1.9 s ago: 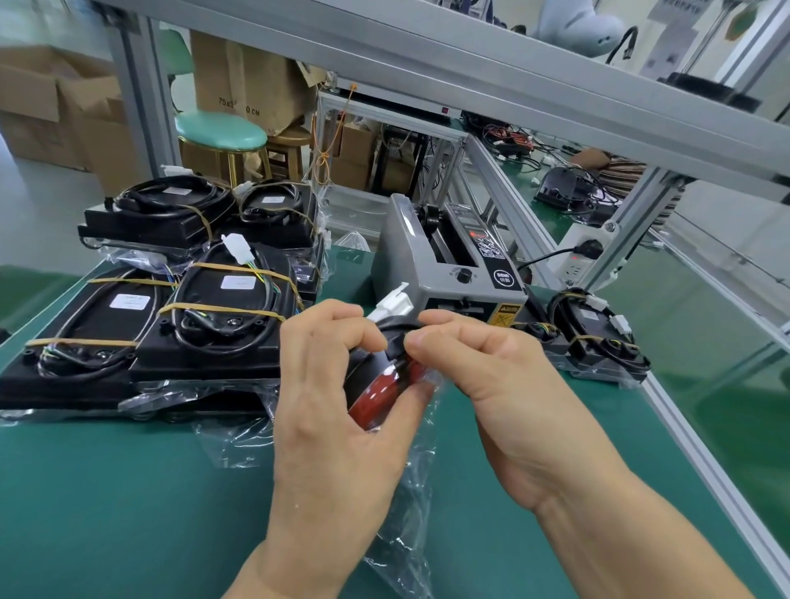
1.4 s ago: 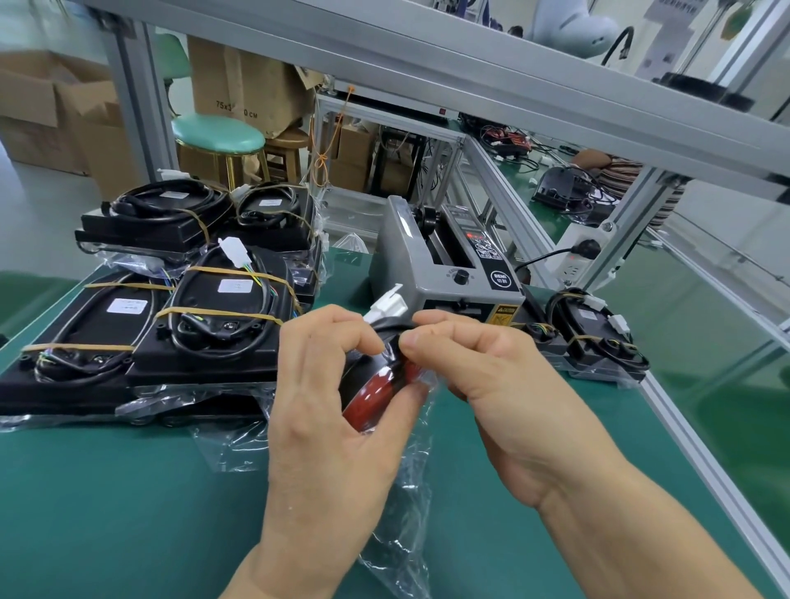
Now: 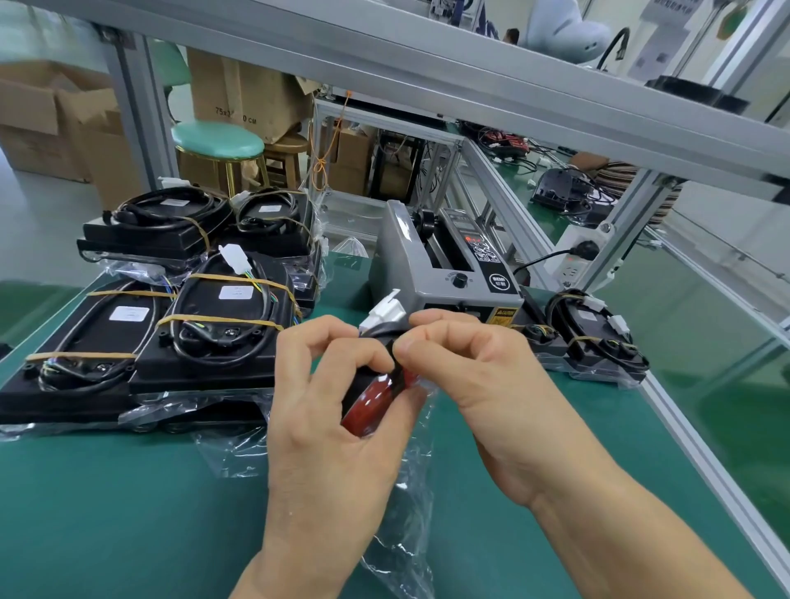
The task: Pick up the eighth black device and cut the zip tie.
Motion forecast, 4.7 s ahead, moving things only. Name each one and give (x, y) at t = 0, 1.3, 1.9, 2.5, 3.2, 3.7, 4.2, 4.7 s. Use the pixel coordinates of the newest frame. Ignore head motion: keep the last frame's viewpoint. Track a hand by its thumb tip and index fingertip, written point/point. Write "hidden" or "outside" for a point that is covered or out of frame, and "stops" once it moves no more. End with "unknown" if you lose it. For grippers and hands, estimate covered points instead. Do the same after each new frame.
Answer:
black and red lamp in plastic wrap: (370, 389) (389, 388) (439, 456) (440, 460) (385, 427) stops
left hand: (427, 391)/(396, 371) (412, 396)/(383, 367) (429, 472)/(436, 384) (428, 480)/(429, 404) (357, 481)/(361, 392) (360, 479)/(363, 390) stops
right hand: (385, 356)/(390, 374) (422, 421)/(413, 331) (457, 488)/(445, 414) (445, 388)/(447, 399) (469, 333)/(472, 334) (458, 333)/(471, 336) (455, 326)/(470, 330) (454, 322)/(466, 329)

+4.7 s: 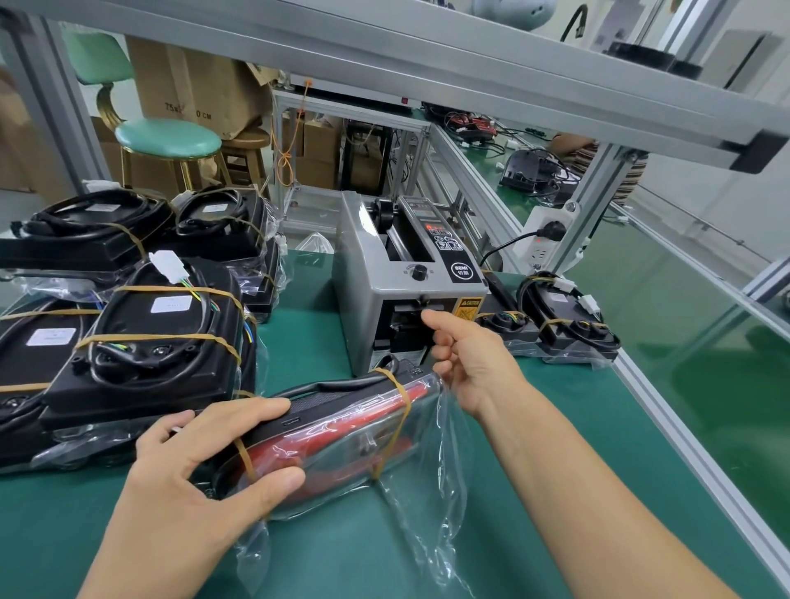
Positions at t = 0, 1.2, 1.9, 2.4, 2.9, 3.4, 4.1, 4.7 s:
black and red lamp in plastic wrap: (333, 440) (320, 461) (323, 441) (328, 436) (332, 433) (330, 434) (323, 471) (326, 474)
small piece of black tape: hidden (351, 407) (289, 478) (307, 490) (306, 487) (310, 490) (341, 443) (353, 439)
left hand: (302, 502)/(302, 406) (334, 473)/(336, 427) (323, 447)/(315, 426) (332, 449)/(318, 426) (329, 447)/(307, 415) (333, 451)/(311, 422) (360, 490)/(329, 429) (364, 500)/(332, 445)
right hand: (417, 317)/(430, 323) (337, 409)/(347, 430) (348, 479)/(334, 458) (308, 493)/(303, 509) (291, 517)/(287, 526) (310, 497)/(304, 519) (333, 440)/(343, 461) (354, 438)/(386, 436)

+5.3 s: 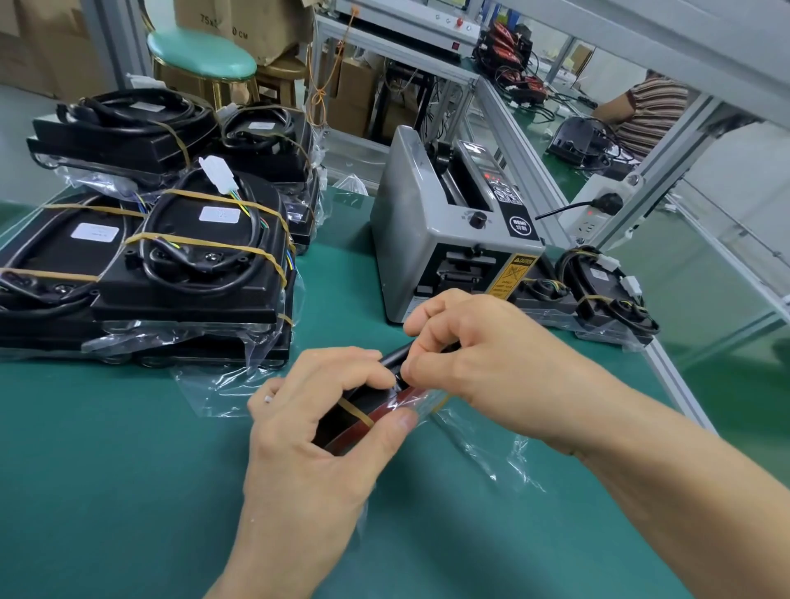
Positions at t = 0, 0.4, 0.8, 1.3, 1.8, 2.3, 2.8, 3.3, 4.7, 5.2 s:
black and red lamp in plastic wrap: (383, 401) (401, 389) (390, 380) (421, 378) (409, 382) (404, 375) (424, 377) (430, 369) (432, 371) (437, 379)
small piece of black tape: hidden hidden hidden hidden hidden (512, 305) (477, 326) (475, 332) stops
left hand: (419, 413)/(400, 373) (419, 413)/(403, 381) (392, 384)/(378, 367) (455, 398)/(454, 348) (442, 402)/(451, 367) (453, 421)/(439, 327) (462, 390)/(472, 359) (464, 390)/(473, 344) (469, 386)/(486, 340) (462, 385)/(483, 351)
right hand: (413, 367)/(433, 377) (426, 352)/(426, 318) (434, 335)/(437, 304) (479, 273)/(480, 269) (468, 268)/(474, 272) (511, 312)/(504, 322) (476, 320)/(470, 333) (472, 330)/(486, 341) (472, 334)/(477, 342) (475, 341)/(490, 353)

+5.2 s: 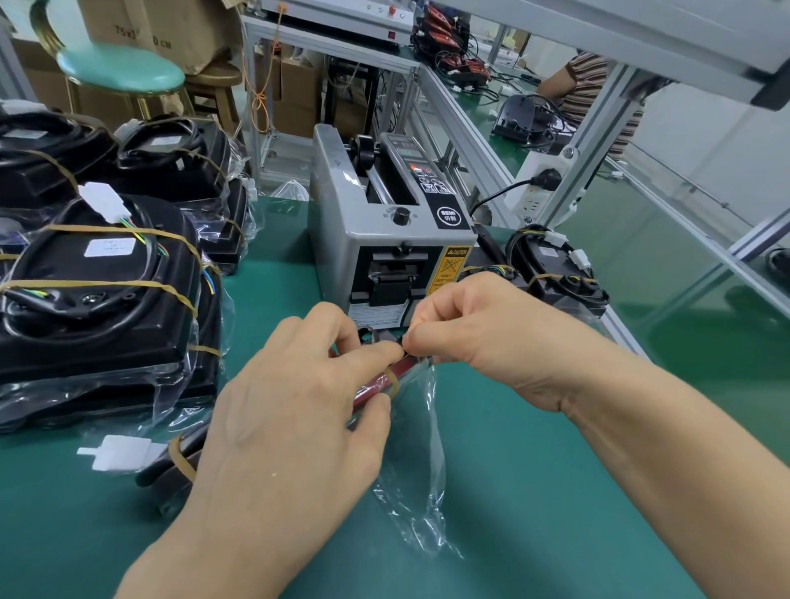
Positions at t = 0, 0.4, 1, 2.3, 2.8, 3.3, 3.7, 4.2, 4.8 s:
black and red lamp in plastic wrap: (360, 398) (362, 401) (359, 403) (349, 394) (354, 402) (360, 406) (360, 388) (371, 415) (363, 397)
left hand: (387, 401)/(408, 360) (387, 388)/(402, 363) (395, 398)/(399, 374) (390, 397)/(390, 354) (392, 398)/(410, 359) (391, 403)/(399, 372) (367, 364)/(346, 315) (342, 491)/(325, 370) (363, 499)/(343, 403)
right hand: (404, 348)/(419, 360) (420, 334)/(425, 312) (399, 340)/(404, 347) (396, 334)/(410, 349) (395, 340)/(404, 354) (389, 345)/(398, 358) (401, 326)/(401, 361) (406, 532)/(394, 326) unknown

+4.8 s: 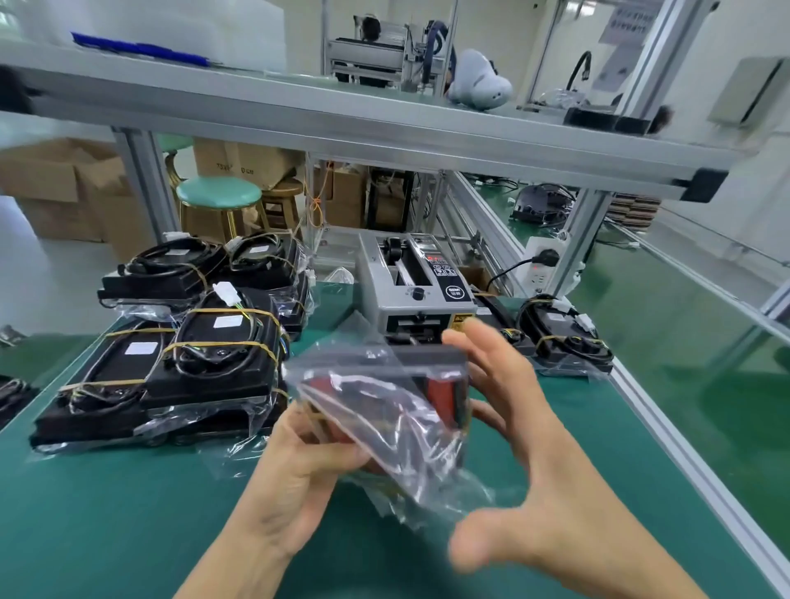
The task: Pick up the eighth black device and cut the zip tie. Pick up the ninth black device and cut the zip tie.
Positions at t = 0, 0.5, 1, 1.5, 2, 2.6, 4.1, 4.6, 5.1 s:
black and red lamp in plastic wrap: (385, 408) (401, 438) (377, 406) (195, 308) (68, 329) (131, 363) hidden hidden hidden
black and red lamp in plastic wrap: (504, 324) (504, 324) (504, 324) (504, 324) (504, 324) (504, 324) (484, 336) (499, 368) (521, 380)
left hand: (384, 469)/(374, 415) (378, 388)/(405, 395) (354, 363)/(379, 359) (216, 270)/(232, 264) (90, 326)/(19, 274) (179, 335)/(150, 315) unknown
right hand: (452, 582)/(449, 326) (451, 373)/(419, 373) (422, 329)/(408, 347) (202, 497)/(225, 402) outside/(15, 357) (224, 376)/(205, 323) (464, 331)/(514, 313) (491, 382)/(521, 350) (522, 384)/(569, 342)

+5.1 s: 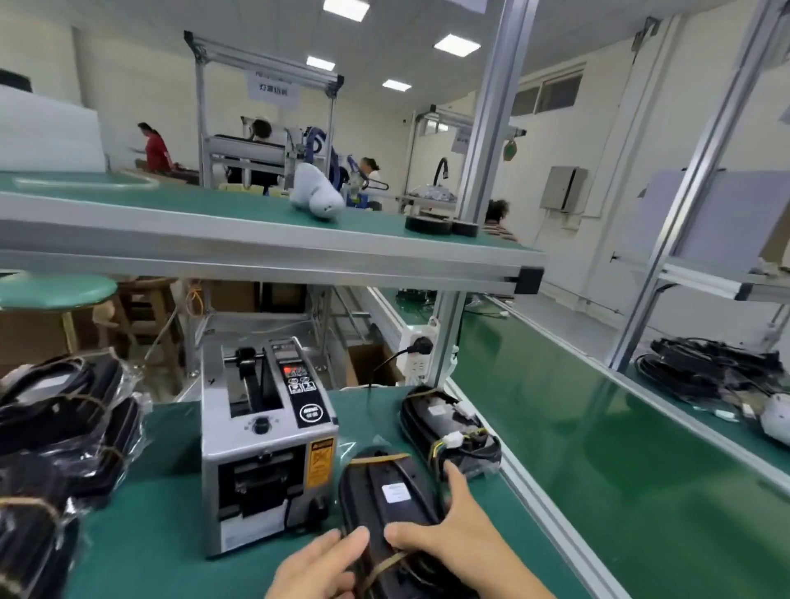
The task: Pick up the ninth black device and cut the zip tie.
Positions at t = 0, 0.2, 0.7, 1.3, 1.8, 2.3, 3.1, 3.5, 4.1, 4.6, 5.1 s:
black and red lamp in plastic wrap: (393, 519) (365, 577) outside outside outside outside outside outside outside outside outside
left hand: (385, 561)/(376, 540) outside/(329, 530) outside outside outside outside outside/(95, 591) outside/(96, 596) outside outside outside
right hand: (385, 536)/(441, 453) outside/(414, 504) (264, 594)/(264, 581) outside/(173, 592) outside/(217, 553) outside/(183, 564) (263, 481)/(265, 503) (265, 484)/(265, 493) outside outside outside

